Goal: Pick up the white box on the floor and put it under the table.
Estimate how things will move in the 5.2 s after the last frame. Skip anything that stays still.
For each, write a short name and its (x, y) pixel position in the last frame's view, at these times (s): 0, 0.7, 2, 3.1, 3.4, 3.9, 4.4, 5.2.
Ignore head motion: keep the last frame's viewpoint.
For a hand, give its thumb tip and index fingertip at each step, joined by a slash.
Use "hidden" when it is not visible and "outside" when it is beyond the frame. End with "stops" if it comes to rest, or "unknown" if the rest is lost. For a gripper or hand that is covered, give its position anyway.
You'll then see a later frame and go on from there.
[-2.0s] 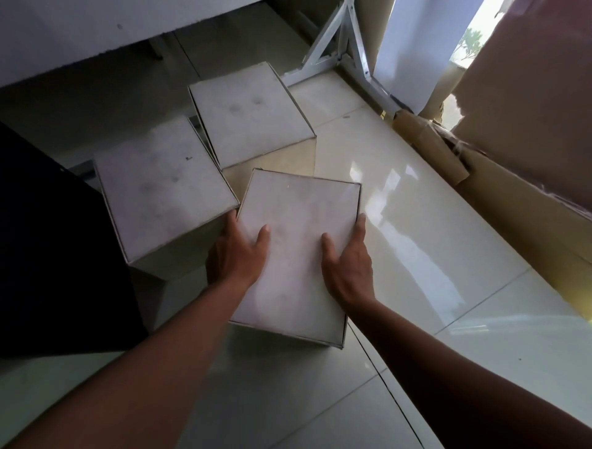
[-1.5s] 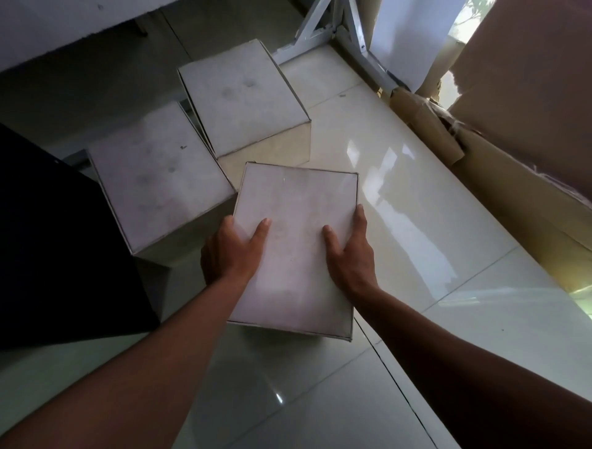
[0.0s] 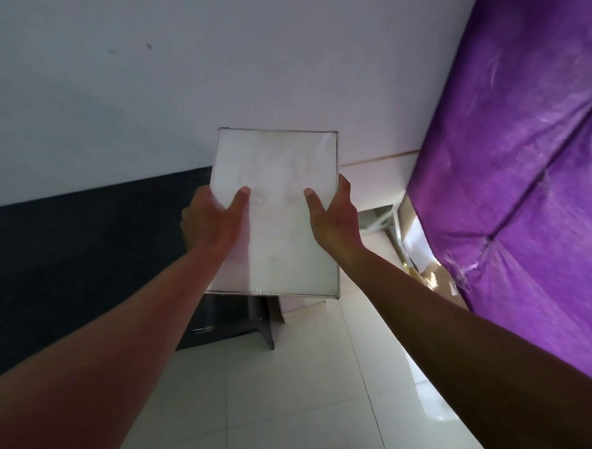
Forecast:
white cardboard box: (277, 208) outside outside outside outside (62, 433) (66, 429) (69, 411)
left hand: (242, 186)/(221, 199) outside outside outside outside outside outside outside
right hand: (310, 187)/(337, 173) outside outside outside outside (23, 444)/(41, 423) outside/(31, 433) outside

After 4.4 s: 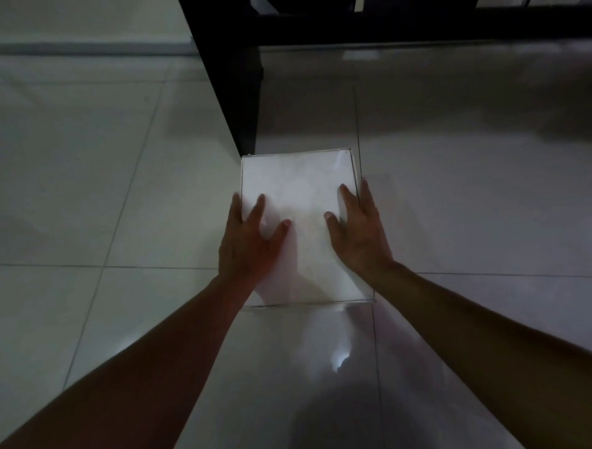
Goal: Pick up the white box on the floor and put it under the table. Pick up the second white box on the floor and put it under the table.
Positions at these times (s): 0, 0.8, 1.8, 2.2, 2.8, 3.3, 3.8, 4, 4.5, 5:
white cardboard box: (302, 225) (305, 199) (299, 114) (300, 99) (297, 94) (301, 97) (301, 97) (301, 97) (301, 97) hidden
left hand: (287, 220)/(259, 194) (289, 281)/(283, 209) (269, 161)/(266, 132) (271, 145)/(269, 119) (274, 144)/(270, 114) (293, 96)/(293, 75) unknown
right hand: (329, 212)/(343, 185) (316, 276)/(320, 222) (302, 166)/(301, 131) (304, 150)/(302, 114) (303, 148)/(302, 111) (328, 114)/(337, 80) unknown

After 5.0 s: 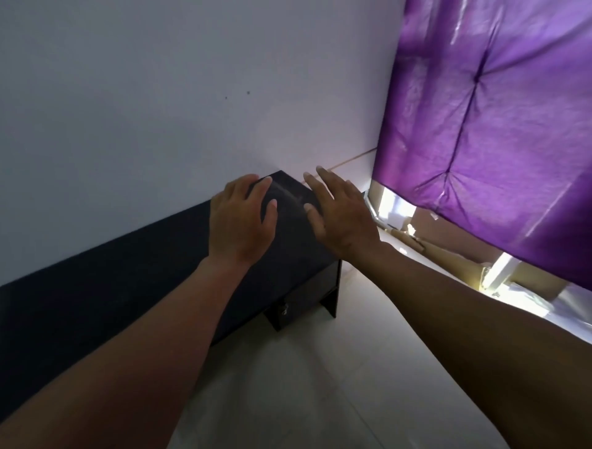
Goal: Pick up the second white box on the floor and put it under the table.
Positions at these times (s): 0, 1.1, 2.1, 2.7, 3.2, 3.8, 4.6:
white cardboard box with two dents: hidden (348, 237) (348, 237) (348, 237) (347, 237) (352, 239) (371, 199)
left hand: (270, 202)/(262, 182) (385, 143)/(377, 137) (366, 187)/(360, 185) (347, 231)/(340, 230) (343, 237)/(330, 237) (348, 237)/(334, 238) (367, 196)/(354, 201)
right hand: (309, 206)/(311, 175) (410, 143)/(408, 132) (375, 181)/(373, 175) (360, 227)/(361, 220) (352, 233)/(357, 226) (356, 233)/(362, 233) (377, 193)/(383, 194)

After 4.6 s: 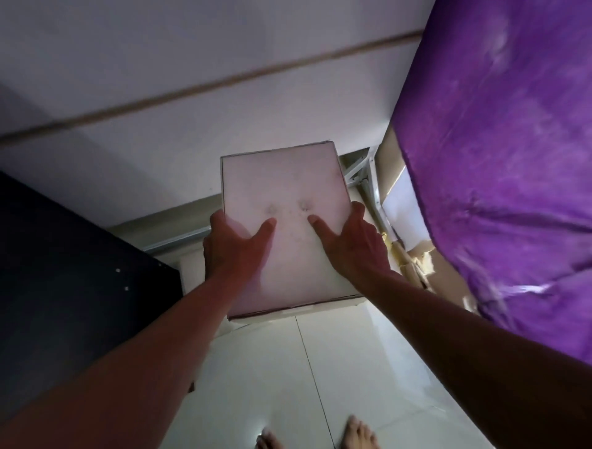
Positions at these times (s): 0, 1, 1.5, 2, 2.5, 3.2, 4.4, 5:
white cardboard box with two dents: (289, 227) hidden hidden hidden hidden hidden hidden outside

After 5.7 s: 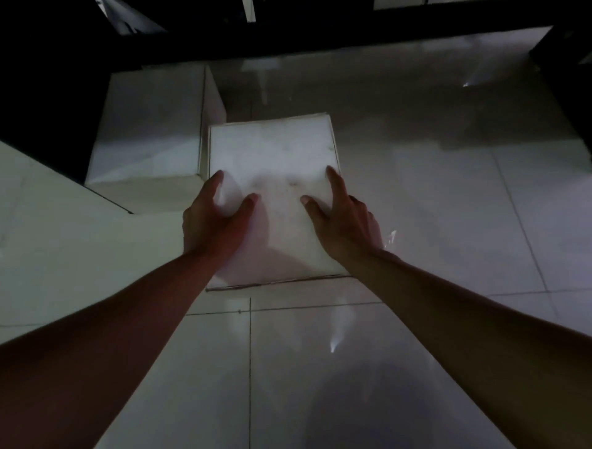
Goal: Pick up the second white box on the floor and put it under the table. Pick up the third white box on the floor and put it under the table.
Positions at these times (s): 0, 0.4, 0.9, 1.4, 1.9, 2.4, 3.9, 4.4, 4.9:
white cardboard box with two dents: (276, 198) (276, 203) (278, 205) (272, 165) (261, 124) (259, 117) (286, 151) stops
left hand: (253, 192)/(219, 170) (252, 199)/(225, 178) (268, 290)/(251, 224) (266, 229)/(251, 187) (248, 180)/(241, 149) (247, 172)/(239, 144) unknown
right hand: (306, 194)/(332, 165) (302, 206)/(326, 178) (285, 285)/(293, 228) (283, 226)/(284, 184) (265, 179)/(269, 143) (263, 172)/(267, 134) unknown

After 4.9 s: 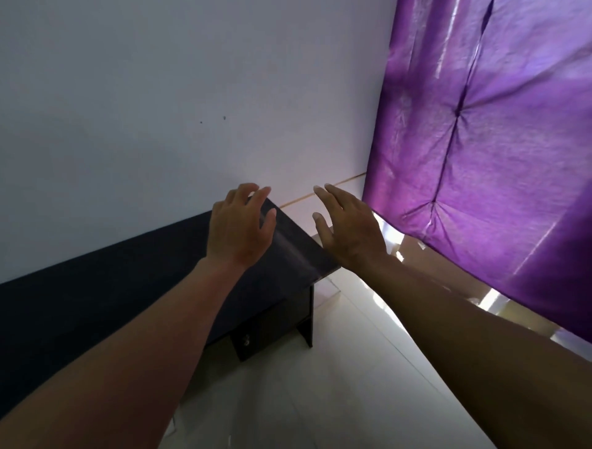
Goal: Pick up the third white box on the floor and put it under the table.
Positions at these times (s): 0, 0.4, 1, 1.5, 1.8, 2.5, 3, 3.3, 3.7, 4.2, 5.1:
white cardboard box with small dark mark: (325, 292) (325, 292) (325, 292) (325, 292) (325, 292) (325, 292) (312, 286) (311, 287) (316, 287) (333, 250) (324, 154)
left hand: (271, 211)/(264, 190) (305, 191)/(298, 178) (335, 172)/(328, 166) (335, 183)/(327, 180) (330, 201)/(321, 203) (313, 269)/(306, 269) (304, 287)/(292, 288) (304, 287)/(292, 290) (310, 285)/(298, 287) (328, 247)/(319, 252) (310, 152)/(292, 159)
right hand: (316, 215)/(319, 190) (339, 194)/(340, 178) (359, 173)/(357, 163) (352, 179)/(348, 172) (343, 200)/(339, 194) (325, 263)/(325, 256) (319, 278)/(322, 269) (319, 282)/(321, 272) (324, 282)/(327, 273) (342, 245)/(344, 237) (330, 152)/(333, 141)

